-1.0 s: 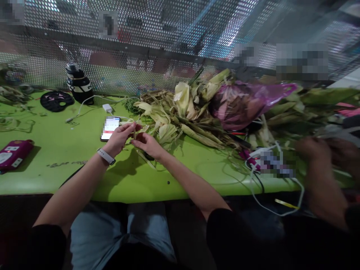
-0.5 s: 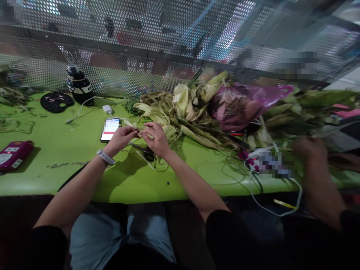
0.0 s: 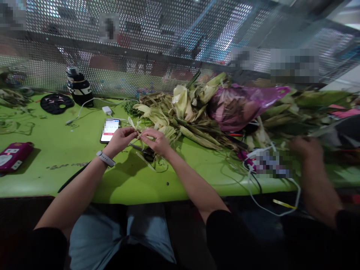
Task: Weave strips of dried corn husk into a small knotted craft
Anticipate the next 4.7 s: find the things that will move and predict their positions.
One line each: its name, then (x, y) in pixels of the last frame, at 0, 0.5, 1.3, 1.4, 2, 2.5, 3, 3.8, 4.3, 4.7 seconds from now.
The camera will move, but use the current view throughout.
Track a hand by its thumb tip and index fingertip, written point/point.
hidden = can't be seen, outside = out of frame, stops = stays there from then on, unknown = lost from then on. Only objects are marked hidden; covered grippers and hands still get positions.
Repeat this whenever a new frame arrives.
left hand: (139, 134)/(138, 137) (141, 136)/(141, 137) (141, 134)/(137, 135) (139, 133)/(134, 133) (143, 142)/(140, 141) (142, 140)/(141, 136) (142, 142)/(142, 139) (138, 134)/(135, 133) (143, 144)/(141, 143) (146, 144)/(146, 143)
right hand: (141, 137)/(141, 140) (144, 130)/(145, 134) (143, 131)/(145, 133) (142, 132)/(142, 133) (142, 135)/(142, 136) (144, 132)/(144, 133) (143, 133)/(144, 134) (143, 138)/(143, 135) (142, 139)/(143, 138) (142, 135)/(144, 136)

